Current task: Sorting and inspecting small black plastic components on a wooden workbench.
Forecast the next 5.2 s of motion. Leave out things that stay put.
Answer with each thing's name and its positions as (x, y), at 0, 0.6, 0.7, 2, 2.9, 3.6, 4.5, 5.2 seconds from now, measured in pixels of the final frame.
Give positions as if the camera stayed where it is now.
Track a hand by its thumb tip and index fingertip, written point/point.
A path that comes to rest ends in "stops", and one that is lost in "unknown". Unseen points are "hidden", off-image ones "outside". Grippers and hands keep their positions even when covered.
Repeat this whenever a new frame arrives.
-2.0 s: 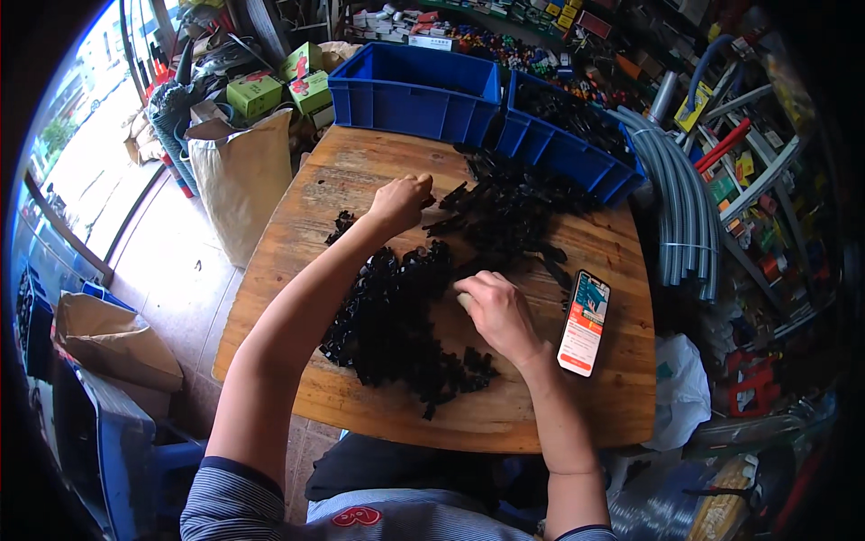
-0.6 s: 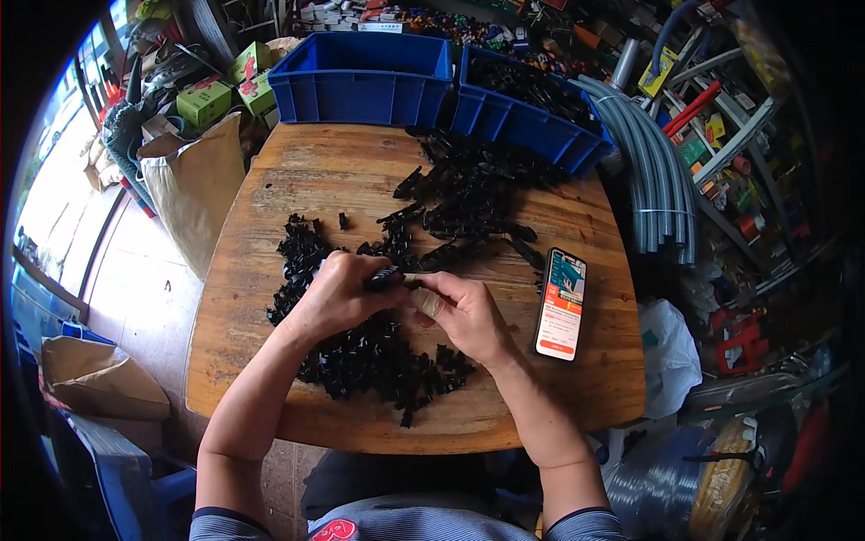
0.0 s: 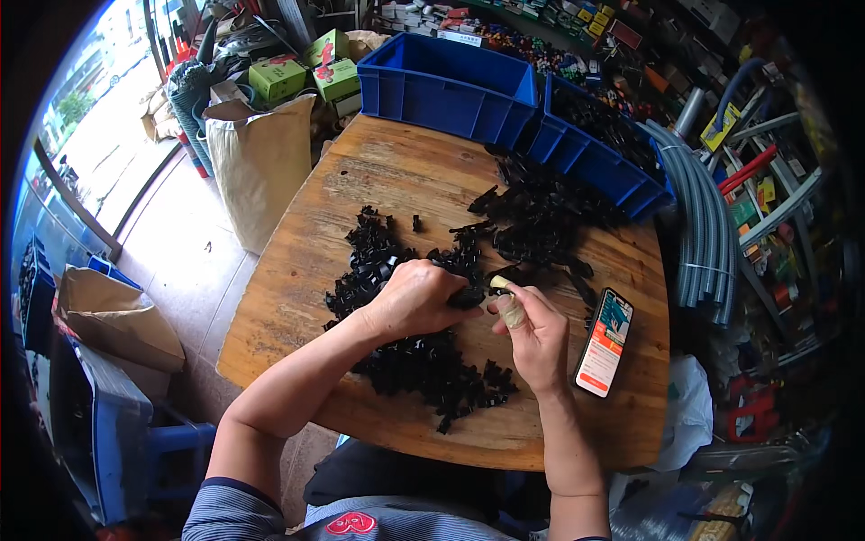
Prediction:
black plastic shell parts (bunch): (466, 296) (464, 309) (466, 309) hidden (458, 277) (456, 272) (470, 291) (471, 288)
left hand: (475, 308)/(452, 296) (464, 321)/(453, 308) (464, 321)/(454, 308) (478, 230)/(466, 220) (479, 295)/(473, 289) (487, 291)/(480, 293) (485, 313)/(477, 295) (486, 310)/(477, 292)
right hand: (503, 300)/(498, 285) (485, 323)/(483, 299) (485, 322)/(484, 298) (508, 296)/(504, 274) (503, 294)/(502, 282) (494, 301)/(495, 293) (501, 301)/(495, 292) (536, 282)/(527, 275)

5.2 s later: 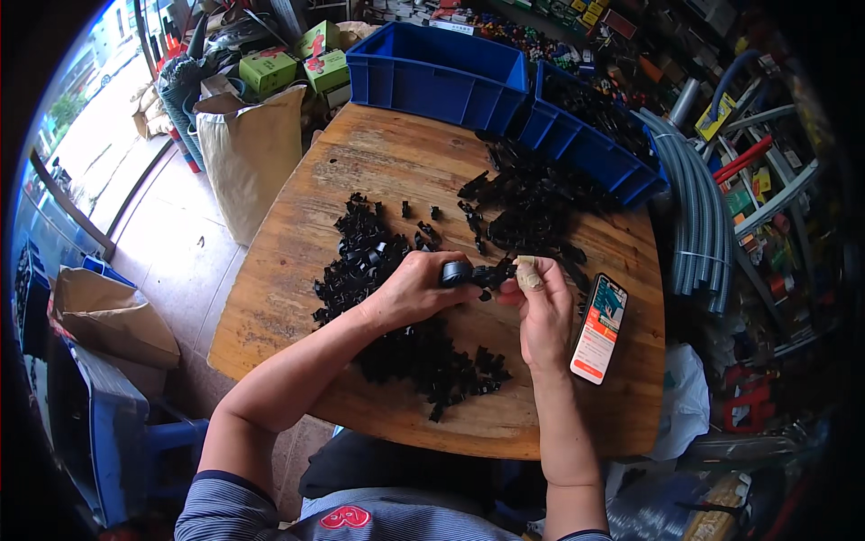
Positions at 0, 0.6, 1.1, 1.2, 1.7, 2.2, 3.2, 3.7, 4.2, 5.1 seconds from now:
black plastic shell parts (bunch): (459, 273) (457, 268) (457, 274) (454, 274) (456, 264) (465, 300) (446, 207) (452, 267) (433, 256) (445, 276)
left hand: (475, 296)/(466, 278) (476, 289)/(466, 271) (469, 294)/(461, 271) (466, 297)/(460, 273) (476, 298)/(464, 282) (472, 317)/(455, 299) (461, 235)/(458, 215) (474, 304)/(473, 278) (460, 291)/(460, 279) (459, 303)/(450, 289)
right hand: (526, 266)/(517, 259) (519, 269)/(515, 260) (505, 280)/(501, 268) (495, 285)/(490, 270) (492, 290)/(493, 265) (489, 305)/(486, 290) (485, 279)/(485, 265) (494, 284)/(490, 266) (499, 281)/(505, 259) (494, 295)/(493, 278)

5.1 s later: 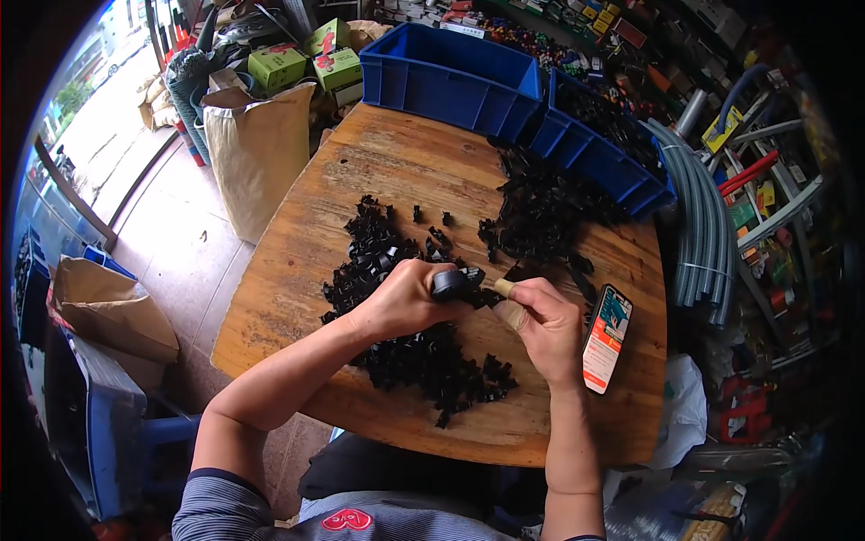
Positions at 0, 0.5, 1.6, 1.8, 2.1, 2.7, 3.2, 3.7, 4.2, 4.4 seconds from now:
black plastic shell parts (bunch): (456, 283) (447, 284) (455, 287) (481, 284) (530, 253) (597, 149) hidden hidden hidden hidden
black plastic shell parts (bunch): hidden hidden hidden hidden hidden hidden hidden (472, 210) (463, 257) (457, 261)
left hand: (468, 310)/(460, 296) (463, 316)/(457, 309) (466, 334)/(469, 285) (480, 332)/(484, 271) (558, 237)/(541, 219) (596, 121)/(588, 110) (497, 181)/(509, 175) (469, 224)/(475, 211) (460, 270)/(467, 254) (462, 261)/(475, 248)
right hand: (504, 303)/(502, 286) (488, 305)/(473, 298) (468, 317)/(466, 279) (476, 307)/(486, 262) (555, 226)/(533, 223) (621, 147)/(611, 133) (670, 110)/(668, 122) (641, 372)/(631, 365) (620, 377)/(610, 379) (610, 358)/(603, 357)

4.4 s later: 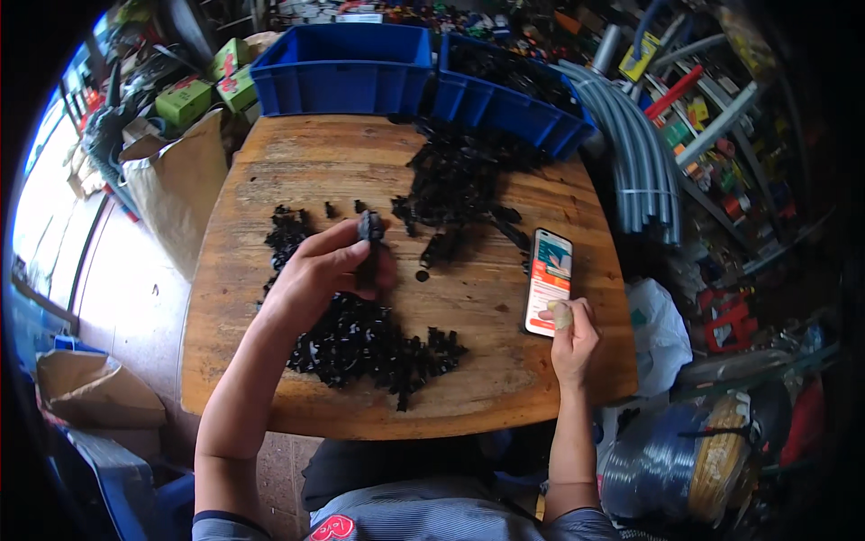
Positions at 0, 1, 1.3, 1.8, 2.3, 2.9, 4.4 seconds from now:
black plastic shell parts (bunch): (369, 248) (368, 259) (367, 263) (385, 281) (379, 287) (385, 288) (280, 212)
left hand: (371, 246)/(386, 230) (375, 275)/(376, 257) (383, 289)/(381, 285) (398, 292)/(371, 284) (388, 296)/(363, 290) (384, 301)/(366, 292) (306, 208)/(303, 221)
right hand: (559, 304)/(553, 305) (404, 285)/(403, 270) (389, 299)/(390, 279) (414, 278)/(415, 264) (412, 286)/(411, 266) (402, 299)/(397, 273) (546, 320)/(549, 302)

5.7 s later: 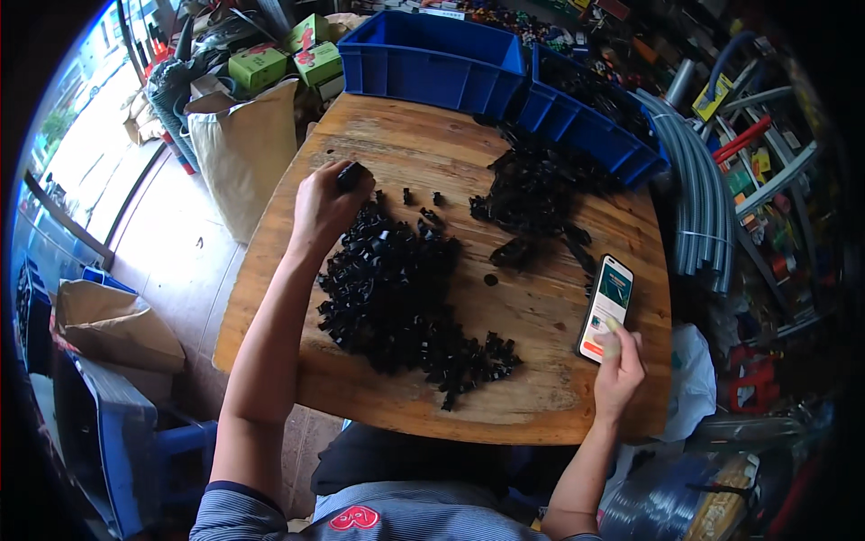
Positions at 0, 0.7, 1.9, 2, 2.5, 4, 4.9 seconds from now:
black plastic shell parts (bunch): (351, 177) hidden (446, 244) (446, 249) (462, 271) (459, 275) (451, 287)
left hand: (369, 180)/(363, 180) (483, 209)/(494, 198) (459, 259)/(461, 240) (460, 270)/(457, 253) (474, 293)/(457, 273) (465, 293)/(459, 273) (457, 314)/(444, 308)
right hand: (612, 337)/(613, 321) (507, 274)/(500, 259) (486, 272)/(487, 260) (490, 269)/(493, 260) (523, 262)/(525, 263) (489, 284)/(486, 254) (480, 309)/(476, 288)

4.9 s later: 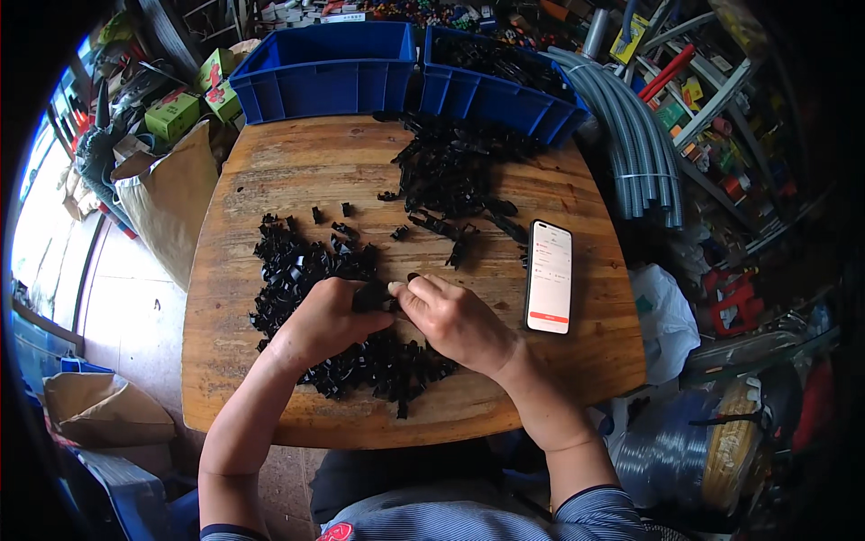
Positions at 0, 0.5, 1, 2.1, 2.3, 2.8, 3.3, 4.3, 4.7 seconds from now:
black plastic shell parts (bunch): (374, 296) (370, 281) (325, 245) (335, 250) (338, 252) stops
left hand: (387, 322)/(374, 319) (391, 298)/(375, 299) (354, 249)/(351, 252) (363, 257)/(359, 256) (364, 259)/(357, 261) (367, 261)/(357, 269) stops
right hand: (410, 310)/(399, 292) (421, 301)/(414, 279) (451, 343)/(450, 319) (589, 273)/(583, 258) (588, 273)/(580, 259) (588, 274)/(582, 255) (584, 273)/(581, 251) (596, 274)/(594, 255) (592, 272)/(588, 255)

